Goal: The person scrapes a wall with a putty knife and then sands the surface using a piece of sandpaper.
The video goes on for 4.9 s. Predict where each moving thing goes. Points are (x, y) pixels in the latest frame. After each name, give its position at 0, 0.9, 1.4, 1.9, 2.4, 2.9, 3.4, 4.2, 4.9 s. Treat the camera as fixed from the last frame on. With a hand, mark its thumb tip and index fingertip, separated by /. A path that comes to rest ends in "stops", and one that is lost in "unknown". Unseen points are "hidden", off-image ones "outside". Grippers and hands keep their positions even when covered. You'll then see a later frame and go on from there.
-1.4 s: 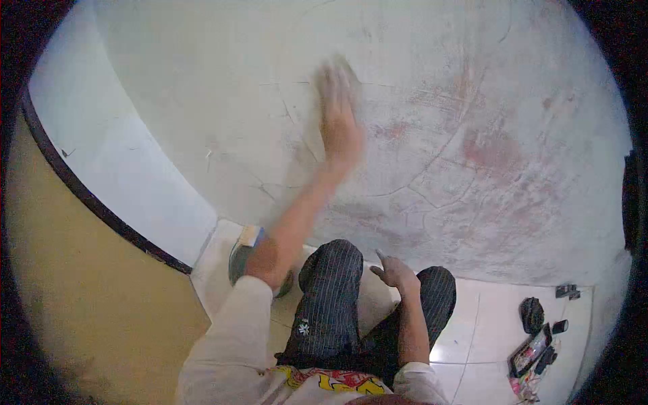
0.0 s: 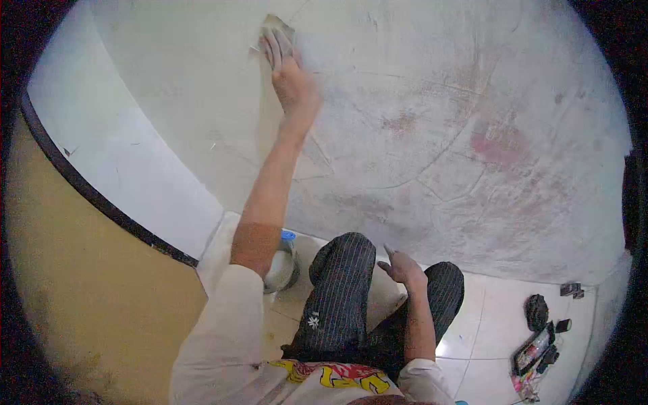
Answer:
piece of sandpaper: (276, 36) (339, 109) (343, 66) (321, 18) (307, 5) (350, 81) (352, 121) (344, 78) (315, 5)
left hand: (298, 48)/(274, 24) (351, 126)/(344, 96) (349, 92)/(349, 57) (339, 42)/(327, 5) (320, 19)/outside (353, 110)/(351, 72) (356, 145)/(354, 111) (346, 105)/(345, 67) (329, 34)/outside

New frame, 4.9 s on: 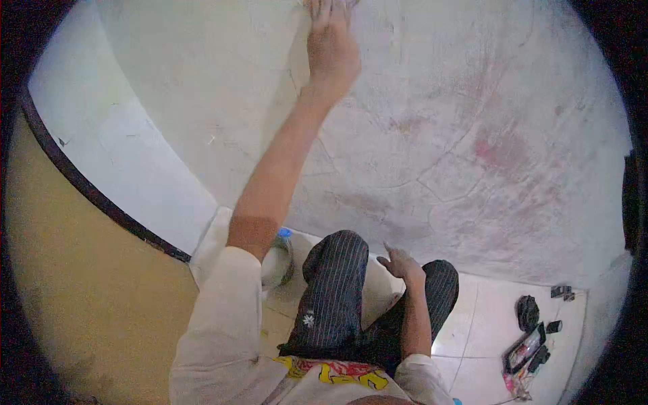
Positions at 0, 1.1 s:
piece of sandpaper: (332, 4) (344, 63)
left hand: (343, 34)/outside (350, 94)/(348, 52)

